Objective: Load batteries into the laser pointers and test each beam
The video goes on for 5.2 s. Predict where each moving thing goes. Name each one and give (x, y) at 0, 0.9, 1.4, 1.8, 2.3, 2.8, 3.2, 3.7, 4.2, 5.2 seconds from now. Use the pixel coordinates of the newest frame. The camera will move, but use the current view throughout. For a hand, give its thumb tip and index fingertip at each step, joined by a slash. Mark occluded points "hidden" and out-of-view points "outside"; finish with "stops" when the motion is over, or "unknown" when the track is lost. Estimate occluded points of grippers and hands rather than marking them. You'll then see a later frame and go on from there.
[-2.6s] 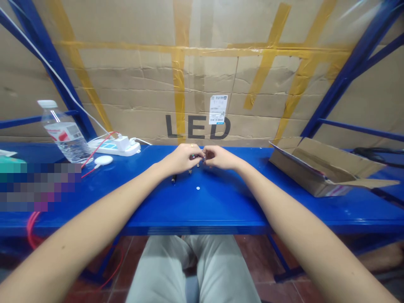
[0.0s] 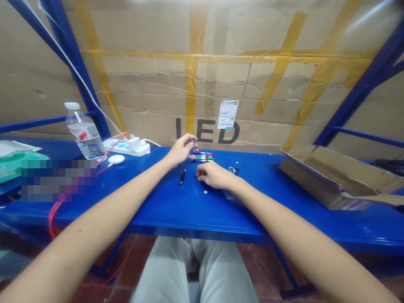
silver laser pointer: (193, 146) (204, 156) (205, 157) (207, 158) (208, 159) (209, 158) (208, 161) (211, 159) (210, 157) (204, 153)
small metal end cap: (198, 175) (210, 157) (210, 158) (212, 159) (213, 160) (213, 159) (212, 162) (214, 160) (215, 158) hidden
left hand: (195, 142)/(197, 141) (207, 157)/(208, 157) (206, 154)/(205, 163) (209, 159)/(208, 160) (209, 160)/(209, 162) (211, 158)/(210, 161) (212, 164)/(207, 163) (210, 161)/(209, 165) (210, 158)/(211, 161) (202, 152)/(204, 153)
right hand: (199, 179)/(198, 179) (210, 156)/(212, 154) (213, 158)/(213, 165) (212, 160)/(215, 167) (211, 162)/(217, 168) (211, 161)/(218, 166) (214, 164)/(217, 170) (215, 163)/(218, 168) (214, 161)/(220, 165) (230, 171)/(233, 170)

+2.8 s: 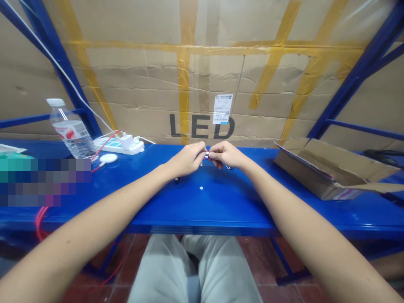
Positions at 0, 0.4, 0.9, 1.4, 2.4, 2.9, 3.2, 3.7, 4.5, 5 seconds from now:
silver laser pointer: (204, 154) (203, 157) (205, 154) (205, 153) (199, 149) (198, 151) (203, 152) (200, 152) (202, 150) (198, 148)
metal keychain clip: (229, 167) (229, 167) (229, 167) (229, 167) (227, 166) (213, 161) (210, 155) (207, 154) (211, 155) (214, 155)
left hand: (205, 153)/(204, 157) (207, 160)/(202, 159) (205, 157)/(204, 161) (204, 153)/(206, 156) (197, 148)/(199, 148) (198, 148)/(201, 148) (203, 155)/(206, 152) (201, 155)/(200, 158) (202, 152)/(206, 151) (195, 150)/(198, 147)
right hand: (206, 157)/(213, 161) (209, 159)/(212, 166) (209, 159)/(213, 164) (208, 156)/(215, 160) (226, 166)/(229, 166) (216, 162)/(217, 164) (211, 155)/(205, 153) (204, 154)/(209, 158) (210, 150)/(209, 158) (212, 148)/(207, 152)

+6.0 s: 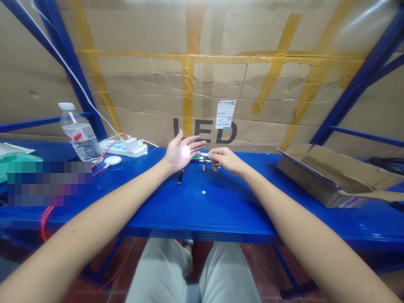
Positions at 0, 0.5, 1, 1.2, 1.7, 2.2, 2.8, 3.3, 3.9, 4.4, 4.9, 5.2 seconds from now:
silver laser pointer: (203, 157) (203, 158) (203, 159) (203, 159) (204, 159) (204, 159) (207, 155) (206, 155) (206, 153) (203, 152) (200, 147) (199, 146)
small metal end cap: hidden hidden hidden hidden hidden hidden hidden hidden hidden (211, 153) (208, 149) (205, 148)
metal keychain clip: (215, 168) hidden hidden hidden hidden hidden hidden hidden hidden (215, 154) (211, 150) (207, 148)
left hand: (183, 127)/(202, 135) (181, 129)/(198, 137) (181, 129)/(199, 139) (181, 129)/(200, 139) (182, 129)/(200, 139) (182, 129)/(200, 140) (182, 130)/(201, 141) (183, 130)/(201, 141) (191, 133)/(203, 143) (198, 152)/(199, 150) (195, 146)/(194, 145) (194, 146)/(193, 145)
right hand: (207, 155)/(215, 162) (203, 159)/(203, 165) (203, 161)/(201, 164) (203, 160)/(200, 163) (204, 159)/(202, 164) (204, 160)/(201, 163) (207, 156)/(205, 160) (208, 157)/(205, 160) (208, 155)/(206, 158) (213, 158)/(208, 150) (210, 148)/(212, 147) (207, 145)/(206, 145)

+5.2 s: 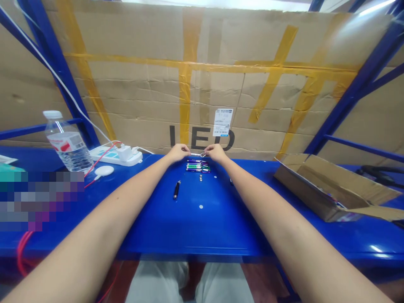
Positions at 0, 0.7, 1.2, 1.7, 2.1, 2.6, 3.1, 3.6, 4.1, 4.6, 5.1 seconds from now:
silver laser pointer: (196, 155) (198, 158) (198, 160) (197, 163) (197, 163) (197, 163) (197, 163) (197, 163) (197, 163) hidden hidden
black laser pointer: (177, 190) (177, 190) (177, 190) (177, 190) (177, 190) (177, 190) (176, 189) (197, 193) (194, 191) (218, 174) (213, 177)
left hand: (191, 154)/(190, 154) (193, 157)/(198, 159) (194, 161)/(199, 161) (194, 163)/(200, 162) (192, 160)/(197, 160) (187, 161)/(184, 159) (184, 189)/(176, 191) (199, 187)/(196, 189) (189, 183)/(188, 185) (200, 175)/(204, 177) (193, 174)/(196, 178)
right hand: (205, 153)/(203, 153) (207, 160)/(202, 159) (208, 162)/(202, 162) (210, 165)/(203, 164) (209, 163)/(203, 162) (215, 160)/(210, 158) (218, 157)/(212, 158) (218, 166)/(212, 169) (193, 197)/(203, 197) (218, 177)/(217, 176) (217, 184)/(211, 181)

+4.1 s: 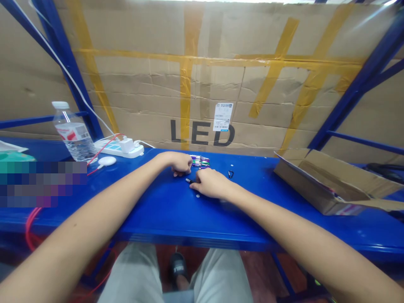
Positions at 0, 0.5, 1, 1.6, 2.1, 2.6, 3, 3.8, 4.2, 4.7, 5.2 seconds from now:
black laser pointer: (192, 181) (216, 166) (211, 168) (209, 171) (209, 170) (208, 170) (211, 167) (216, 162) (217, 161) (214, 164) (210, 169)
left hand: (187, 173)/(186, 175) (198, 166)/(202, 169) (192, 166)/(194, 170) (192, 170)/(193, 171) (190, 167)/(190, 171) (191, 167)/(191, 171) (194, 166)/(198, 168) (214, 162)/(215, 165) (213, 162)/(214, 165) (200, 160)/(207, 164) (197, 170)/(198, 173)
right hand: (190, 186)/(200, 187) (216, 169)/(215, 168) (214, 175)/(209, 172) (211, 177)/(208, 176) (212, 175)/(209, 174) (212, 175)/(210, 175) (214, 170)/(208, 169) (216, 166)/(212, 165) (216, 165)/(212, 164) (217, 167)/(212, 164) (211, 175)/(206, 172)

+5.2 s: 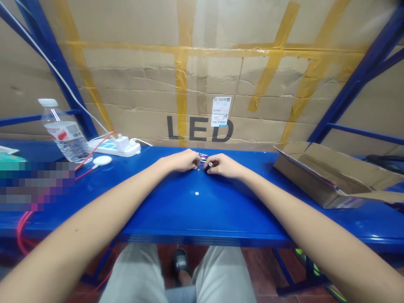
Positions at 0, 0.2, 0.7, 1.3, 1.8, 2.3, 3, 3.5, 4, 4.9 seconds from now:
black laser pointer: (208, 166) (209, 167) (210, 164) (209, 164) (210, 164) (210, 164) (205, 163) (196, 154) (187, 151) (200, 155)
small metal end cap: (184, 171) (184, 171) (184, 171) (184, 171) (184, 171) (184, 171) (184, 171) (184, 171) (190, 172) (207, 155)
button cell battery: (198, 168) (198, 168) (198, 168) (199, 168) (204, 158) (209, 160) hidden hidden hidden hidden
left hand: (195, 167)/(196, 170) (191, 167)/(193, 168) (209, 158)/(212, 161) (197, 166)/(201, 168) (199, 160)/(202, 162) (208, 162)/(211, 165) (200, 166)/(195, 164) (196, 151)/(196, 152) (188, 149)/(188, 149) (203, 159)/(205, 157)
right hand: (210, 171)/(204, 169) (211, 171)/(204, 169) (211, 168)/(207, 167) (211, 169)/(208, 168) (211, 169)/(207, 167) (212, 168)/(207, 166) (204, 170)/(206, 171) (202, 167)/(197, 166) (192, 172)/(189, 175) (208, 156)/(209, 156)

